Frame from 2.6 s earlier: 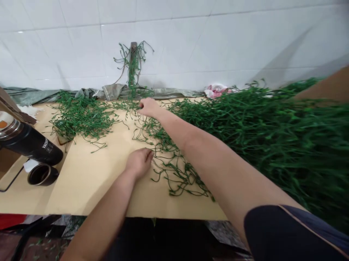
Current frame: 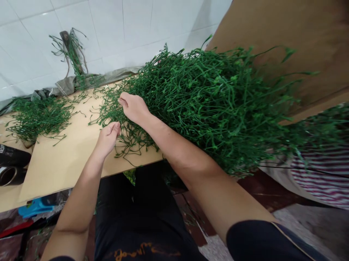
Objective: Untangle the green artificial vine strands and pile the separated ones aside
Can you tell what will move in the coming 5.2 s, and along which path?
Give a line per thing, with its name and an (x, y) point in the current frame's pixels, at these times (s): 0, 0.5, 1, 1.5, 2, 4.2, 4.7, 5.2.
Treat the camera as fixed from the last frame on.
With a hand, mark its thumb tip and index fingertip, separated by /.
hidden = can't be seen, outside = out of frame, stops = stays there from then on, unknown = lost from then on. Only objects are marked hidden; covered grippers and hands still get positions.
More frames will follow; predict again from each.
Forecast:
green artificial vine strand: (118, 104) (121, 77) (115, 83) (114, 92) (121, 70) hidden (119, 73) (120, 72)
left hand: (120, 120)/(116, 135) (114, 129)/(115, 141) (130, 114)/(125, 111) (122, 117)/(123, 130) (119, 126)/(114, 122) (128, 125)/(128, 130) (133, 111)/(131, 123) (128, 123)/(123, 121)
right hand: (119, 101)/(118, 105) (127, 73)/(129, 81) (116, 78)/(122, 88) (113, 88)/(115, 92) (124, 67)/(127, 75) unknown

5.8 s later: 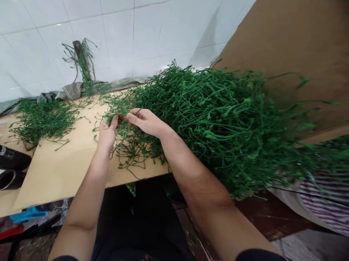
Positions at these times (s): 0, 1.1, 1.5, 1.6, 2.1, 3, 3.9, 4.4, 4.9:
green artificial vine strand: (121, 117) (137, 134) (137, 127) (136, 124) (138, 125) hidden hidden hidden hidden
branched green vine sprig: hidden hidden hidden hidden hidden (136, 115) (128, 82) (139, 76) (124, 87)
left hand: (118, 114)/(118, 118) (91, 103)/(94, 115) (125, 112)/(125, 110) (132, 118)/(131, 117) (139, 128)/(137, 131) (134, 134)/(128, 145) (126, 124)/(121, 124) (130, 121)/(130, 131) (134, 122)/(130, 137)
right hand: (122, 117)/(129, 123) (135, 136)/(144, 149) (140, 129)/(135, 130) (139, 129)/(134, 129) (139, 110)/(138, 121) (137, 110)/(136, 114) (124, 99)/(132, 109) (137, 95)/(140, 104) (126, 104)/(125, 109)

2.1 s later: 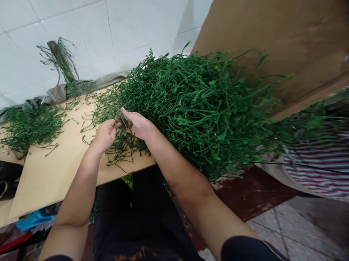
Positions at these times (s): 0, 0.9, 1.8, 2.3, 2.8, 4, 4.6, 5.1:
branched green vine sprig: hidden (118, 112) (102, 81) (113, 73) (102, 86) (93, 116) (110, 120) (116, 107)
left hand: (121, 124)/(120, 128) (117, 131)/(113, 142) (107, 123)/(105, 123) (110, 119)/(113, 129) (115, 120)/(113, 135) (103, 109)/(105, 109) (112, 121)/(108, 113) (110, 115)/(108, 125)
right hand: (119, 107)/(119, 118) (117, 107)/(117, 112) (101, 99)/(111, 107) (115, 92)/(120, 101) (106, 103)/(107, 108) (111, 116)/(111, 118) (112, 114)/(119, 125) (118, 108)/(124, 118)

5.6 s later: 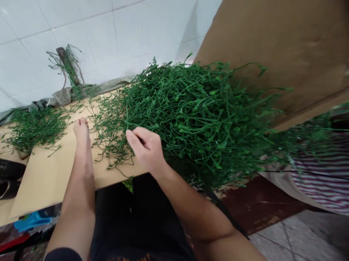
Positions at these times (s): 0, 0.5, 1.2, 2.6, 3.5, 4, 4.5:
branched green vine sprig: (127, 122) (123, 116) hidden hidden hidden hidden hidden
green artificial vine strand: hidden hidden (142, 95) (119, 124) (123, 133) (118, 120) (120, 126)
left hand: (87, 114)/(88, 120) (109, 117)/(105, 124) (122, 143)/(122, 151) (113, 120)/(112, 124) (81, 117)/(85, 124) (107, 117)/(117, 117) (113, 123)/(115, 128)
right hand: (126, 130)/(142, 144) (122, 117)/(126, 120) (139, 91)/(138, 100) (123, 124)/(126, 129) (124, 129)/(131, 143) (125, 118)/(131, 131) (124, 123)/(129, 138)

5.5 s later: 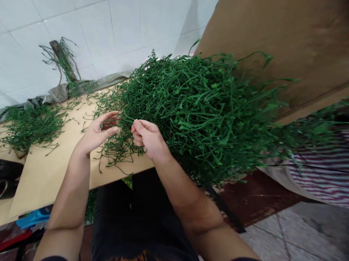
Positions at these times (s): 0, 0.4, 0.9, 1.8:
green artificial vine strand: (129, 120) (128, 124) (159, 77) (65, 142)
left hand: (120, 125)/(120, 113) (105, 107)/(105, 121) (114, 124)/(117, 118) (50, 134)/(56, 135)
right hand: (131, 117)/(135, 132) (130, 121)/(129, 136) (166, 57)/(154, 85) (87, 152)/(90, 133)

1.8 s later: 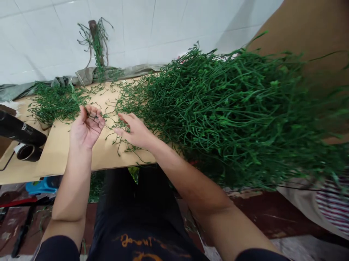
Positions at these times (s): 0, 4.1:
small bunch of green vine strands: (97, 41) (87, 7)
left hand: (82, 106)/(90, 107) (105, 114)/(108, 122)
right hand: (113, 130)/(116, 115) (84, 5)/(82, 14)

